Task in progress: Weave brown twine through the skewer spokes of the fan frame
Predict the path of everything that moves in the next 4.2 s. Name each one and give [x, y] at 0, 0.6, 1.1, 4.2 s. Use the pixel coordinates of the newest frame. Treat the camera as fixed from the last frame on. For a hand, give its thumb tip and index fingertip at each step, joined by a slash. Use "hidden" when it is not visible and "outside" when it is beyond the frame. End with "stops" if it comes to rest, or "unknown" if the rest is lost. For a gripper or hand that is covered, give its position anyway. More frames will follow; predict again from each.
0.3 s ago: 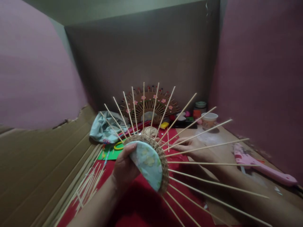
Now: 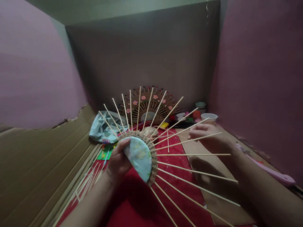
skewer fan frame with light blue semicircular base: [141, 155] [142, 157] [140, 154] [138, 148]
brown twine strand: [174, 135] [181, 128] [186, 147] [165, 148]
right hand: [189, 132]/[192, 135] [205, 119]/[204, 119] [194, 131]/[195, 131] [179, 150]/[173, 148]

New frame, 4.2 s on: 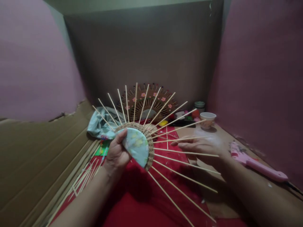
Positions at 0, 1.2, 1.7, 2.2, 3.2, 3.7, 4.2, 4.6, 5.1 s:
skewer fan frame with light blue semicircular base: [138, 144] [131, 142] [141, 147] [152, 148] [143, 141] [143, 145] [141, 141] [133, 136] [128, 133]
brown twine strand: [166, 144] [174, 144] [162, 145] [172, 144] [167, 154] [165, 153] [169, 151] [175, 134] [170, 138]
left hand: [128, 133]/[131, 130] [125, 131]/[127, 128] [133, 133]/[137, 131] [152, 146]/[153, 142] [144, 140]/[143, 135] [141, 140]/[148, 135] [140, 138]/[141, 135] [133, 133]/[134, 129] [128, 131]/[127, 126]
right hand: [180, 146]/[174, 144] [183, 148]/[185, 150] [169, 142]/[160, 139] [168, 144]/[164, 142] [167, 155]/[165, 150] [170, 156]/[168, 152] [174, 152]/[175, 153] [196, 132]/[198, 135] [188, 136]/[190, 137]

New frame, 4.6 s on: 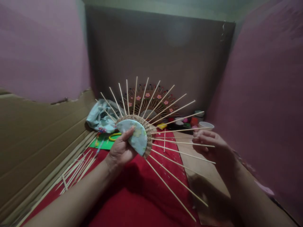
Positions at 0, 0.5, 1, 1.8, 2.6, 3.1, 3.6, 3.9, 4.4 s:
skewer fan frame with light blue semicircular base: [135, 133] [130, 129] [128, 129] [136, 133] [153, 146] [151, 144] [147, 139] [147, 139] [137, 139]
brown twine strand: [178, 136] [171, 140] [173, 133] [160, 151] hidden hidden [172, 152] [171, 154] [174, 179]
left hand: [135, 130]/[137, 126] [130, 127]/[131, 122] [128, 125]/[128, 121] [136, 129]/[139, 125] [154, 146]/[157, 147] [157, 148]/[157, 149] [153, 143]/[152, 144] [152, 142]/[151, 142] [152, 144]/[152, 137]
right hand: [198, 137]/[200, 141] [190, 140]/[192, 142] [190, 139]/[190, 140] [170, 156]/[162, 146] [169, 148]/[171, 148] [172, 146]/[171, 144] [171, 154]/[167, 147] [170, 154]/[167, 145] [166, 156]/[162, 149]

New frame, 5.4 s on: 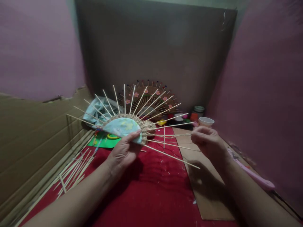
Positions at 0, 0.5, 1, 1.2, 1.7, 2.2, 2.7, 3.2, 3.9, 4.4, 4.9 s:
skewer fan frame with light blue semicircular base: [125, 127] [124, 126] [128, 129] [129, 130] [127, 129] [124, 128] [123, 129] [123, 132] [130, 134] [134, 136] [133, 137]
brown twine strand: [171, 136] [170, 143] [159, 155] [159, 164] [162, 143] [175, 147] [160, 173] [162, 194] [165, 184] [167, 178] [171, 167]
left hand: [140, 132]/[141, 123] [140, 130]/[142, 122] [144, 134]/[145, 127] [144, 134]/[146, 127] [143, 133]/[143, 126] [140, 130]/[142, 125] [140, 129]/[140, 126] [145, 133]/[144, 135] [148, 136]/[149, 136] [152, 142]/[154, 141] [152, 143]/[153, 143]
right hand: [194, 133]/[196, 136] [189, 145]/[187, 146] [163, 165]/[159, 161] [162, 158]/[155, 148] [179, 151]/[174, 150] [208, 164]/[197, 159] [171, 214]/[164, 215] [157, 150]/[152, 154] [157, 150]/[156, 155] [164, 147]/[160, 147] [168, 141]/[169, 145]

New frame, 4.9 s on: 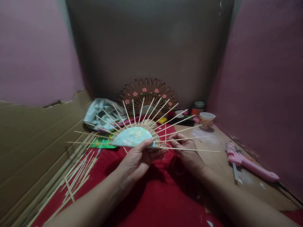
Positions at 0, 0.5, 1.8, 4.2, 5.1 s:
skewer fan frame with light blue semicircular base: [134, 137] [131, 134] [131, 129] [134, 129] [143, 134]
brown twine strand: [174, 164] [181, 161] [179, 127] [177, 133] hidden
left hand: [154, 141]/[154, 142] [152, 140]/[154, 139] [148, 138]/[151, 136] [150, 139]/[150, 136] [154, 148]/[158, 146]
right hand: [169, 138]/[171, 142] [177, 143]/[180, 142] [198, 130]/[200, 135] [200, 129]/[206, 132] unknown

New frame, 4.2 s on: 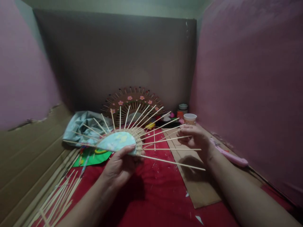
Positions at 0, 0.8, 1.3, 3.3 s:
skewer fan frame with light blue semicircular base: [118, 141] [127, 145] [129, 146] [126, 145]
left hand: [136, 148]/[135, 145] [139, 157]/[142, 154] [143, 158]/[149, 157] [143, 158]/[145, 152]

